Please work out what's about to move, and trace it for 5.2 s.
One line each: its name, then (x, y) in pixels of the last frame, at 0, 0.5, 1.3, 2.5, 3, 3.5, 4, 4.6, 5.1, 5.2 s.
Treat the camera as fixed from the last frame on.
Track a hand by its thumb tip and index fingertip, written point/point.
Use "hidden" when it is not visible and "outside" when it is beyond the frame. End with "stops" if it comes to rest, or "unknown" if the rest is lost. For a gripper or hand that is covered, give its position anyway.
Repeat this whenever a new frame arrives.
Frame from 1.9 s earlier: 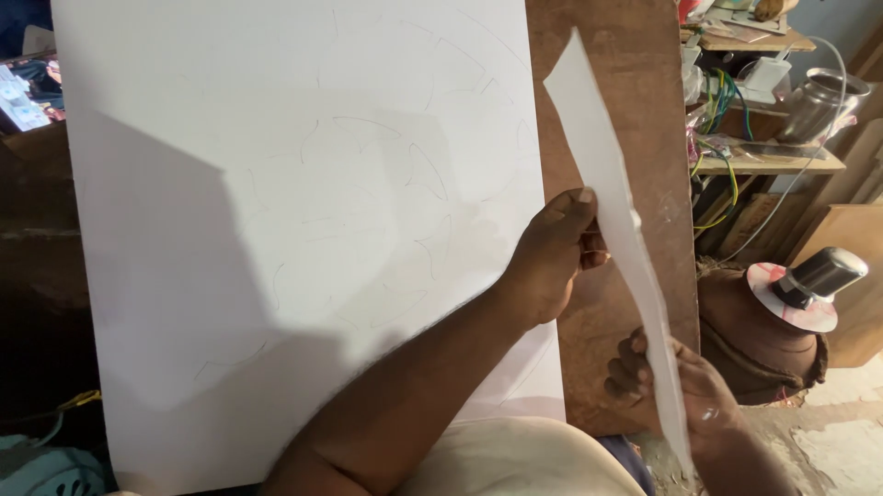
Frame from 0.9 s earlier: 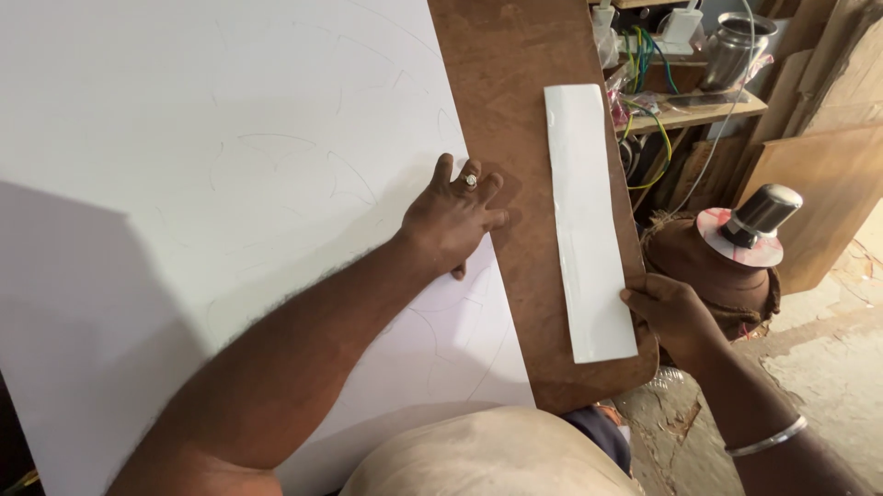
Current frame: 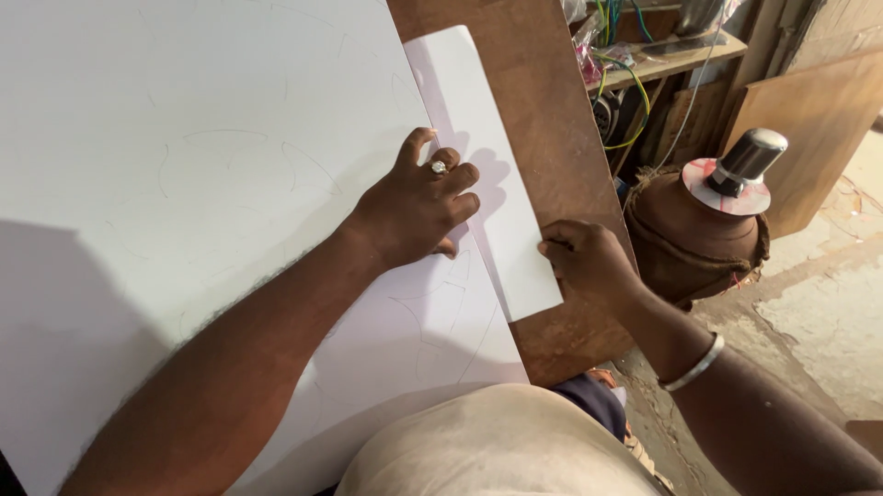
long white paper strip: (486, 172) (476, 161) (480, 169) (475, 163) (472, 159) (476, 164) (477, 166) (472, 162) stops
left hand: (448, 257)/(456, 208) (463, 254)/(472, 202) (423, 180)/(392, 114) (424, 181)/(395, 119) (425, 183)/(395, 120) (427, 184)/(399, 117) (429, 183)/(400, 118) (437, 202)/(411, 129) (466, 252)/(437, 166) (466, 252)/(438, 166)
right hand: (542, 247)/(544, 244) (526, 240)/(527, 237) (525, 239)/(528, 231) stops

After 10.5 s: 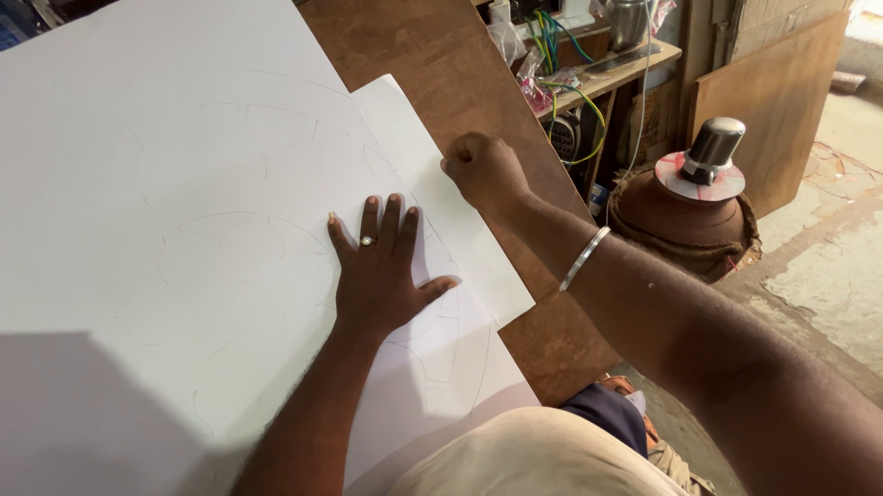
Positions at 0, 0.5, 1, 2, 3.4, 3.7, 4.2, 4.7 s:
right hand: (443, 166)/(450, 169) (428, 145)/(432, 137) (424, 139)/(433, 139) (428, 141)/(436, 140) (426, 138)/(434, 138) (425, 136)/(433, 137) (425, 135)/(435, 137) (433, 182)/(435, 161)

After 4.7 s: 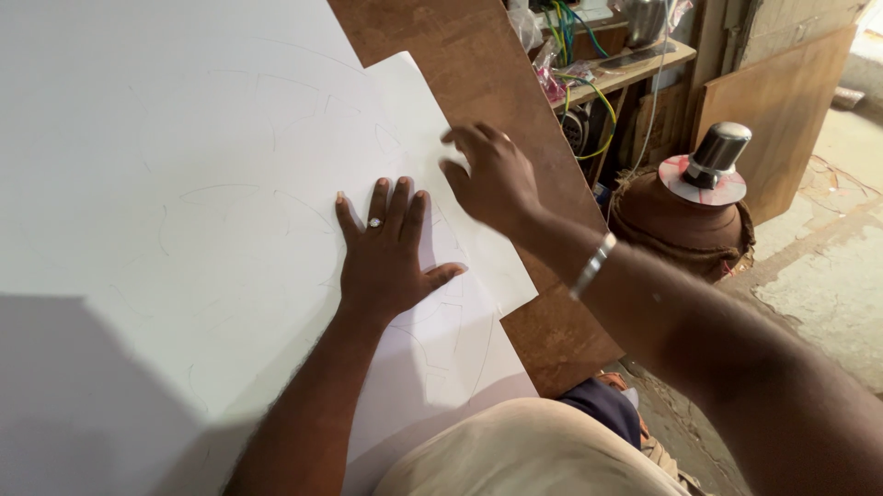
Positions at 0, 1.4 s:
left hand: (460, 271)/(416, 194) (477, 295)/(425, 224)
right hand: (447, 164)/(451, 143) (662, 324)/(684, 294)

